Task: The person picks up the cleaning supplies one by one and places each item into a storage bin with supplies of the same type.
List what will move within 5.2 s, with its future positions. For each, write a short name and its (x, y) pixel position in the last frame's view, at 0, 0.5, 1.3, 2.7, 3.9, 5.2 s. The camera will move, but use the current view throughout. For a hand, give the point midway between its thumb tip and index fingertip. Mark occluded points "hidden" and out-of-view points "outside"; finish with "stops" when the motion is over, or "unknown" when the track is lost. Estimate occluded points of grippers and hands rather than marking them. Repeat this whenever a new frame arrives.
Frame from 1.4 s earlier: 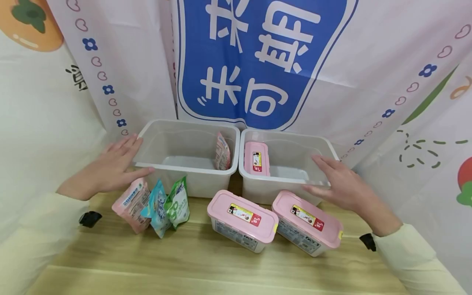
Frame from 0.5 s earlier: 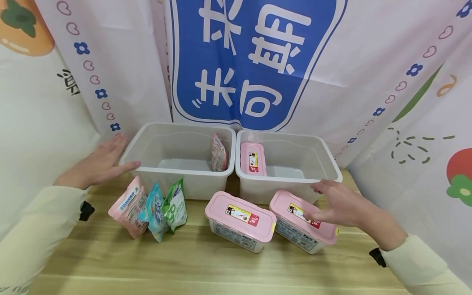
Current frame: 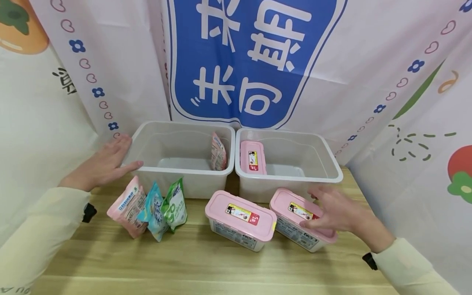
white tub with pink lid: (303, 220) (303, 221) (304, 221) (314, 216) (319, 199) (309, 150)
right hand: (296, 209) (294, 215) (294, 215) (306, 211) (308, 189) (299, 139)

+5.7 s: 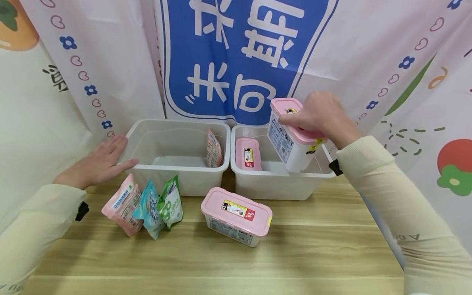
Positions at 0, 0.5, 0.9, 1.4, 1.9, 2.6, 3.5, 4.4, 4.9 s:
white tub with pink lid: (296, 134) (288, 137) (283, 141) (280, 145) (277, 149) (275, 153) (273, 155) stops
right hand: (284, 123) (276, 124) (273, 128) (270, 134) (267, 143) (264, 145) (263, 155) stops

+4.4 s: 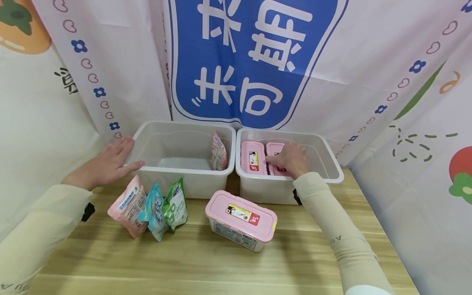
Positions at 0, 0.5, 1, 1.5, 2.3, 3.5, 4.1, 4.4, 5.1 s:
right hand: (268, 156) (268, 157) (268, 160) (276, 160) (267, 177) (239, 218) stops

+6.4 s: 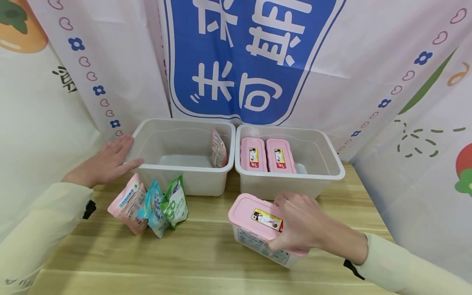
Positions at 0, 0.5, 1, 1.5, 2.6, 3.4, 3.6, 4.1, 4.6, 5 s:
white tub with pink lid: (268, 231) (285, 215) (297, 196) (306, 175) (316, 141) (315, 137) (315, 139) (313, 146) (312, 149) (312, 151)
right hand: (265, 226) (281, 212) (291, 191) (301, 167) (312, 134) (310, 128) (309, 130) (307, 139) (308, 142) (307, 146)

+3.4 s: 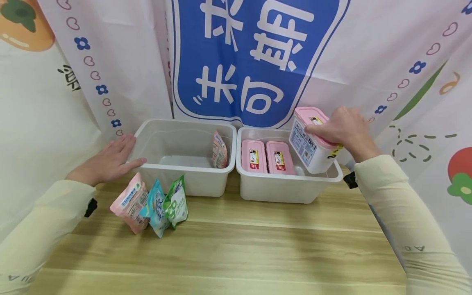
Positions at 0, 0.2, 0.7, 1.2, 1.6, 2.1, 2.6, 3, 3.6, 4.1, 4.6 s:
white tub with pink lid: (315, 140) (315, 142) (313, 148) (312, 152) (311, 154) (311, 156) (308, 158) (306, 158) stops
right hand: (310, 132) (309, 133) (307, 141) (307, 145) (307, 148) (304, 155) (302, 156) (299, 159) (296, 162) stops

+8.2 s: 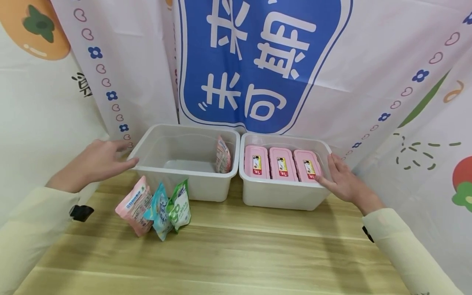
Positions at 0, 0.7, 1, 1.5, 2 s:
left hand: (130, 155) (125, 184) (126, 195) (129, 200) (130, 199)

